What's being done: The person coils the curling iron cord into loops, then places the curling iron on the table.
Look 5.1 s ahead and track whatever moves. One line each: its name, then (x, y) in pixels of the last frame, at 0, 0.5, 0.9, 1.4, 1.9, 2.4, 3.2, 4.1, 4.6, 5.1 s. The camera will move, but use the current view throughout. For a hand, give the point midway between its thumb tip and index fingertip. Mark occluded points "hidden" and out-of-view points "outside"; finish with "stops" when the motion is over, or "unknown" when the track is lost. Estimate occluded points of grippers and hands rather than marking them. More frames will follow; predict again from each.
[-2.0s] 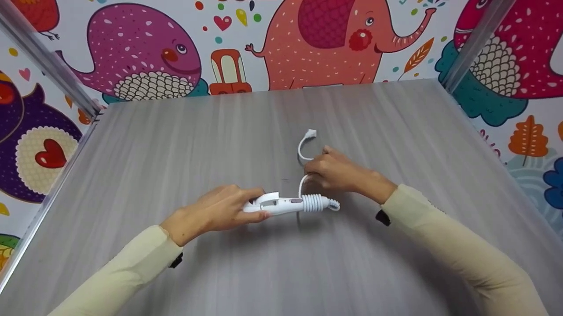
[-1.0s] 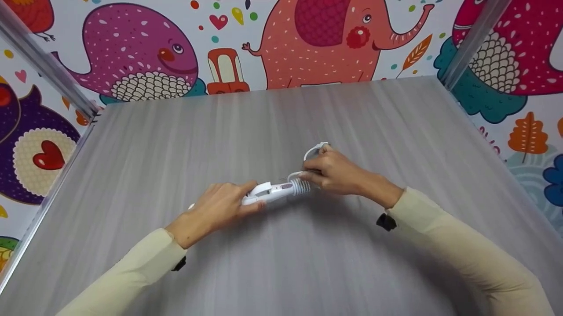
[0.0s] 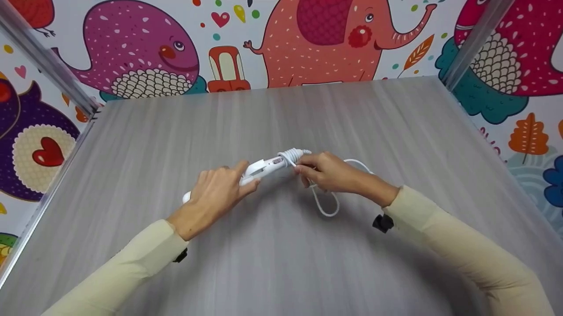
white curling iron with cord: (257, 172) (260, 169) (262, 168) (266, 170) (270, 174) (277, 181) (254, 167) (274, 189) (279, 204) (273, 210)
left hand: (250, 182) (253, 178) (258, 178) (263, 178) (269, 183) (277, 190) (256, 175) (271, 198) (275, 213) (269, 217)
right hand: (296, 179) (292, 184) (291, 187) (293, 172) (301, 159) (317, 147) (320, 161) (309, 165) (307, 168) (309, 171)

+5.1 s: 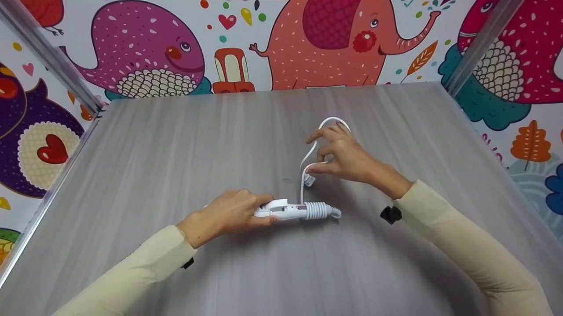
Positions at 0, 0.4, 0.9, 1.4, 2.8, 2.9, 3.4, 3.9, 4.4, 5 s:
white curling iron with cord: (276, 212) (268, 203) (266, 200) (260, 183) (267, 181) (269, 183) (274, 198) (278, 206) (270, 196) (262, 183)
left hand: (272, 218) (262, 210) (261, 207) (254, 192) (264, 190) (266, 193) (271, 207) (274, 215) (268, 204) (258, 192)
right hand: (313, 173) (315, 176) (309, 180) (309, 193) (304, 184) (308, 183) (302, 165) (300, 165) (297, 170) (303, 185)

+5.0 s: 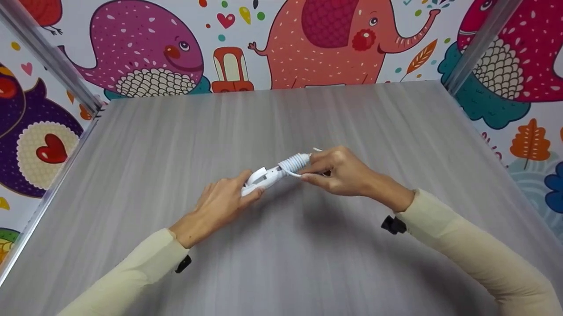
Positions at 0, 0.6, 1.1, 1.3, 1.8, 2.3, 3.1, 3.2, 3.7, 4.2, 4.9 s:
white curling iron with cord: (260, 182) (258, 181) (260, 178) (263, 184) (268, 192) (276, 204) (270, 197) (269, 195) (259, 179) (257, 176) (264, 180)
left hand: (257, 192) (256, 189) (260, 188) (262, 193) (268, 202) (272, 212) (266, 203) (264, 202) (254, 188) (254, 185) (262, 190)
right hand: (301, 184) (305, 196) (303, 190) (302, 192) (302, 183) (297, 184) (295, 186) (295, 184) (292, 182) (292, 189) (305, 192)

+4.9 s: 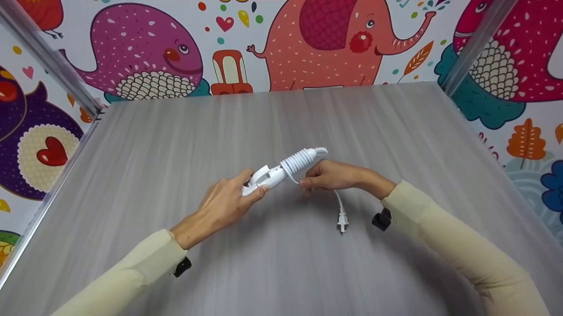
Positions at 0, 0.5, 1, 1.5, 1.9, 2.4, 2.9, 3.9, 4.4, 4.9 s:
white curling iron with cord: (263, 181) (271, 190) (281, 208) (283, 214) (281, 214) (272, 195) (266, 186) (265, 185) (270, 190) (277, 201)
left hand: (261, 191) (269, 199) (278, 215) (279, 223) (276, 223) (268, 203) (263, 195) (263, 195) (269, 200) (276, 210)

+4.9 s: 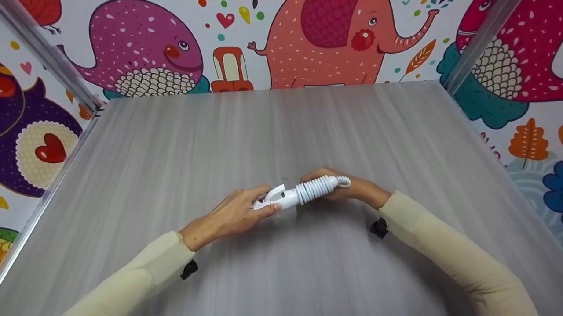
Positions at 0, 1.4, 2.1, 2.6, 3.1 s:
white curling iron with cord: (277, 200) (283, 201) (279, 183) (278, 178) (279, 177)
left hand: (276, 209) (283, 209) (279, 190) (279, 184) (277, 183)

